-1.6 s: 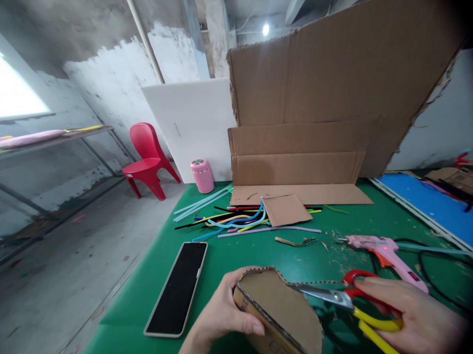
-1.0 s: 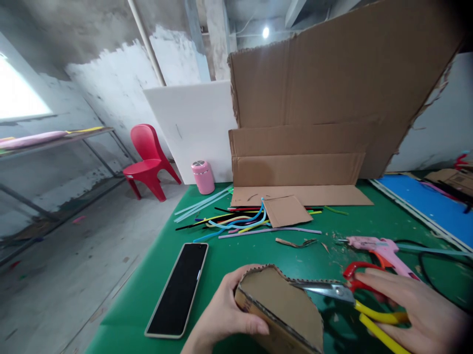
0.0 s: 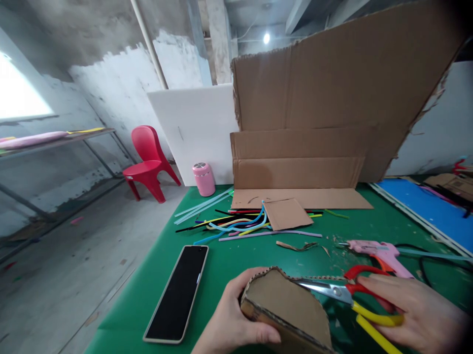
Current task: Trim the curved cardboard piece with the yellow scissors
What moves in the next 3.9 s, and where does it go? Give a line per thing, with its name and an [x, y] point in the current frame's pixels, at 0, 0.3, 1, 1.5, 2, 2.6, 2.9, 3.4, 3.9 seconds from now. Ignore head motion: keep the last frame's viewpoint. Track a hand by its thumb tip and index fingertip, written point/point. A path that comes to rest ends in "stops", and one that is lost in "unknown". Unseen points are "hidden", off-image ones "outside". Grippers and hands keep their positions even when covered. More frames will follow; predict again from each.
left hand: [280, 347]/[270, 274] [282, 349]/[271, 275] [288, 349]/[269, 272] [287, 353]/[270, 273] stops
right hand: [361, 312]/[355, 289] [369, 314]/[352, 283] [369, 311]/[347, 282] [365, 309]/[356, 300] [369, 312]/[351, 281] [365, 311]/[345, 288] [363, 309]/[348, 292] [364, 314]/[350, 294] [365, 314]/[345, 283]

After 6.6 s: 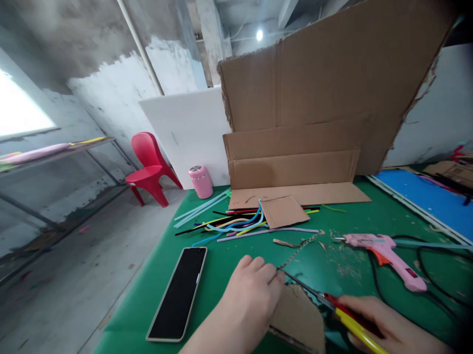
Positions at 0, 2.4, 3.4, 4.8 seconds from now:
curved cardboard piece: [294, 317] [295, 316] hidden [288, 309]

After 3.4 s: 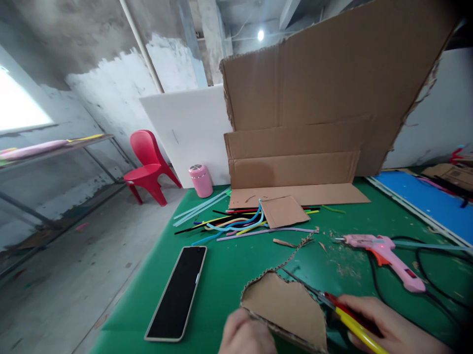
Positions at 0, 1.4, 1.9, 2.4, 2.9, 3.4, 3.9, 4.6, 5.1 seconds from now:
curved cardboard piece: hidden [290, 309] [288, 311] [283, 314] [271, 283] [264, 276] [273, 268] [285, 283] [290, 290]
yellow and red handled scissors: [336, 308] hidden hidden hidden [325, 276] [317, 270] [323, 269] [323, 272] [322, 277]

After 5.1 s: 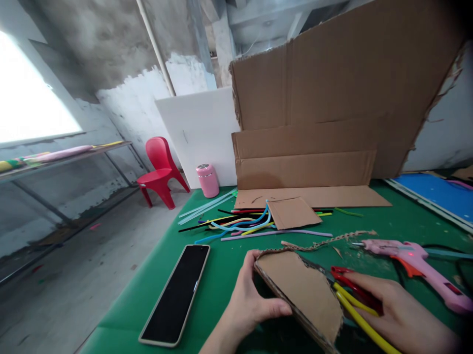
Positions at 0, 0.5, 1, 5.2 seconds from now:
curved cardboard piece: [299, 295] [302, 301] [306, 306] [280, 327]
yellow and red handled scissors: [338, 285] [341, 290] [347, 293] [354, 316]
left hand: [292, 313]/[268, 253] [300, 332]/[274, 259] [298, 335]/[276, 271] outside/[271, 303]
right hand: [341, 300]/[327, 279] [339, 304]/[322, 281] [344, 305]/[326, 279] [351, 331]/[350, 308]

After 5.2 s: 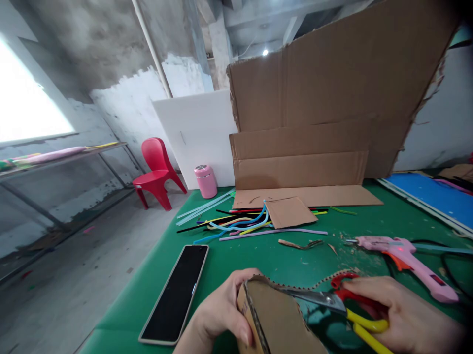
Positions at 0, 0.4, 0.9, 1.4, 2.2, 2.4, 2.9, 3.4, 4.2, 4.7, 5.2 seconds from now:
curved cardboard piece: [277, 320] [274, 320] [273, 325] [278, 311] [264, 259] [265, 259] [265, 260] [250, 250] [274, 267] [260, 258] [259, 257]
yellow and red handled scissors: [347, 309] [344, 303] [341, 298] [338, 292] [335, 276] [336, 275] [332, 278] [331, 282] [333, 275] [334, 277] [330, 281]
left hand: outside/[269, 298] [240, 350]/[267, 298] [238, 352]/[268, 300] [253, 289]/[260, 264] [273, 277]/[232, 239] [269, 276]/[242, 245] [267, 273]/[247, 249] [256, 264]/[233, 242] [274, 287]/[255, 251] [266, 272]/[241, 244] [262, 269]/[244, 246]

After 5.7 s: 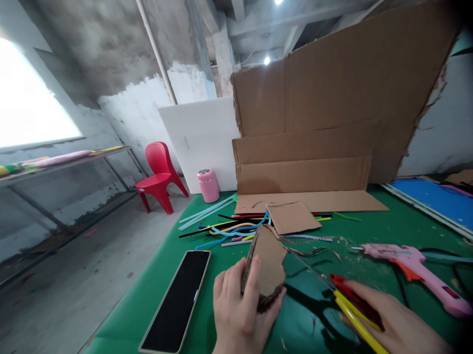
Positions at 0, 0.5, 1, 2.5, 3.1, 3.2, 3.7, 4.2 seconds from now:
curved cardboard piece: [265, 266] [278, 272] [282, 278] [285, 284] [284, 282] [284, 282] [287, 286] [287, 285]
left hand: [270, 281]/[259, 260] [288, 298]/[278, 271] [294, 304]/[284, 282] [287, 313]/[286, 272] [284, 310]/[281, 269] [283, 310]/[280, 269] [288, 316]/[284, 274] [287, 314]/[283, 273]
right hand: [340, 309]/[332, 287] [342, 302]/[335, 283] [346, 306]/[335, 286] [344, 307]/[335, 288] [349, 305]/[338, 279] [350, 304]/[340, 281] [345, 305]/[335, 285] [349, 305]/[338, 286]

